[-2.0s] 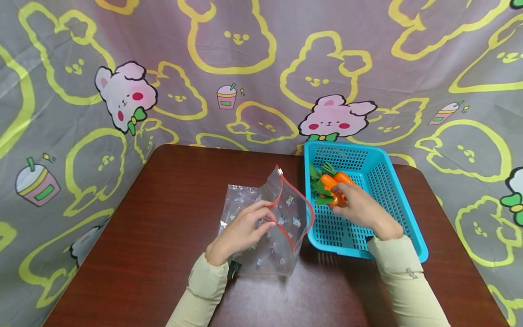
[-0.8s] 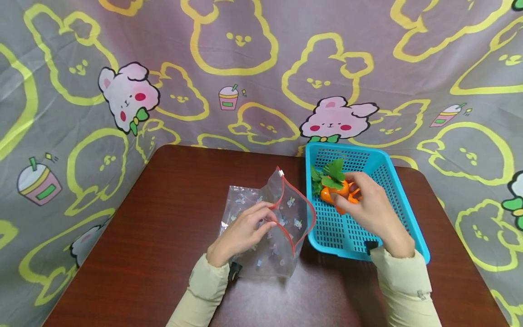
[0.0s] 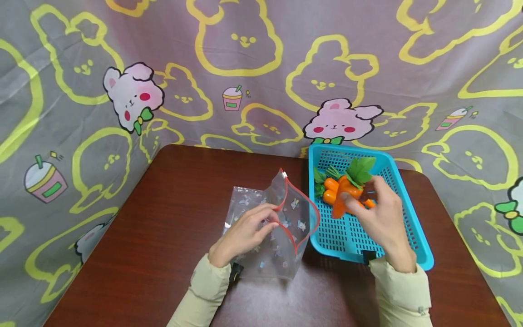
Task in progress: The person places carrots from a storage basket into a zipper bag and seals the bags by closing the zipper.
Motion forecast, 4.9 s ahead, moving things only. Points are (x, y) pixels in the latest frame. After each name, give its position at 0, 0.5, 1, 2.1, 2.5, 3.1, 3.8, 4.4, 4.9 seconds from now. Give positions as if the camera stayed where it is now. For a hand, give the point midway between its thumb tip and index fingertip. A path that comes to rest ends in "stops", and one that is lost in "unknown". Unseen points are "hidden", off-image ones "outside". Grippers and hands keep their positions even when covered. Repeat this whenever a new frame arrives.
orange carrot with green leaves: (343, 196) (343, 194) (347, 192) (321, 203) (314, 206) (306, 217) (292, 224) (281, 231) (281, 232)
right hand: (353, 188) (356, 184) (363, 181) (337, 194) (328, 197) (316, 209) (310, 222) (306, 231) (307, 221)

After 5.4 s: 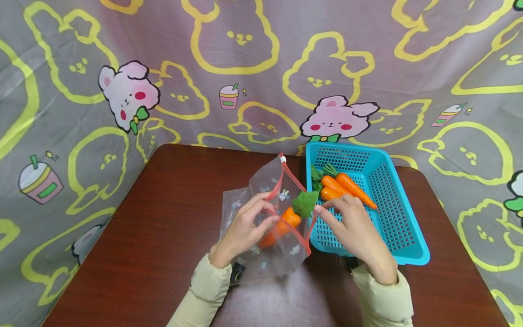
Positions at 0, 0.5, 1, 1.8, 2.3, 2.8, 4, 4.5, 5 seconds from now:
clear zipper bag with red seal: (267, 225) (265, 218) (257, 215) (266, 219) (269, 224) (270, 228) stops
orange carrot with green leaves: (281, 227) (276, 212) (264, 215) (258, 239) (264, 243) (270, 246) stops
orange carrot with green leaves: (332, 195) (332, 195) (332, 195) (332, 195) (332, 195) (332, 195) (323, 192) (323, 196) (333, 215)
left hand: (276, 217) (260, 204) (251, 200) (269, 212) (279, 218) (283, 225) stops
right hand: (318, 211) (334, 205) (346, 192) (338, 195) (332, 189) (329, 189) (326, 195) (327, 201) (324, 209)

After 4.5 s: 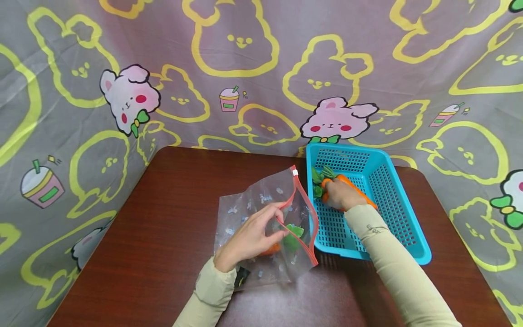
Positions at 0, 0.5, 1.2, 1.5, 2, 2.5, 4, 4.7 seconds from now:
orange carrot with green leaves: (326, 197) (336, 215) (337, 219) (337, 220) (338, 222) (342, 220) (341, 218) (338, 212)
right hand: (327, 202) (325, 210) (328, 214) (329, 214) (329, 217) (328, 211) (328, 203) (328, 198)

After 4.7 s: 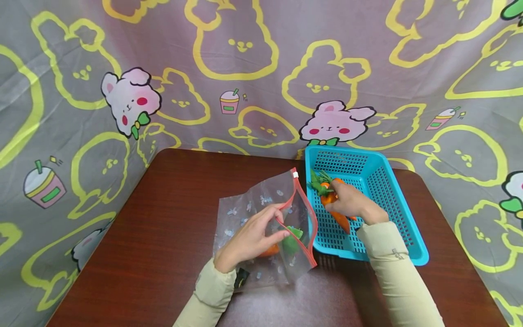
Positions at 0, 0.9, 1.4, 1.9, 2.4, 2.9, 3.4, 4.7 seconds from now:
orange carrot with green leaves: (337, 213) (333, 208) (333, 203) (334, 198) (339, 191) (340, 185) (337, 185) (318, 196)
right hand: (327, 200) (331, 193) (335, 188) (342, 182) (349, 175) (354, 169) (351, 171) (332, 183)

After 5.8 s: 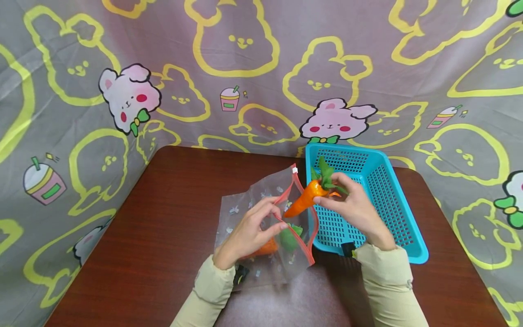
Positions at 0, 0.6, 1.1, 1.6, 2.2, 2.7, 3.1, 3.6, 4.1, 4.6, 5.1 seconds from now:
orange carrot with green leaves: (304, 199) (301, 205) (293, 214) (286, 224) (284, 220) (284, 220) (283, 221) (282, 224) (281, 228) (279, 230) (280, 232)
left hand: (283, 224) (283, 224) (283, 224) (282, 223) (277, 217) (276, 216) (276, 217) (277, 218) stops
right hand: (318, 191) (315, 196) (313, 198) (318, 192) (327, 188) (337, 181) (336, 179) (336, 176) (334, 176) stops

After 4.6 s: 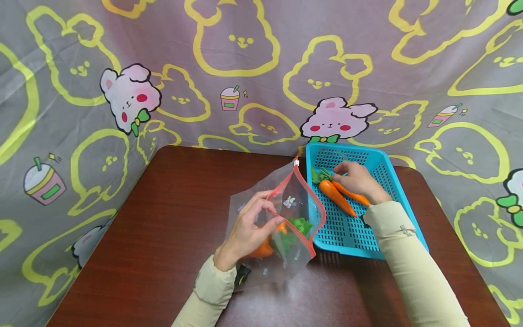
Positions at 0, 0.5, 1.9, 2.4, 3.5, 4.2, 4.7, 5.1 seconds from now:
orange carrot with green leaves: (337, 197) (337, 197) (333, 196) (333, 196) (333, 214) (333, 216) stops
right hand: (334, 175) (331, 177) (323, 185) (323, 187) (323, 192) (326, 200) stops

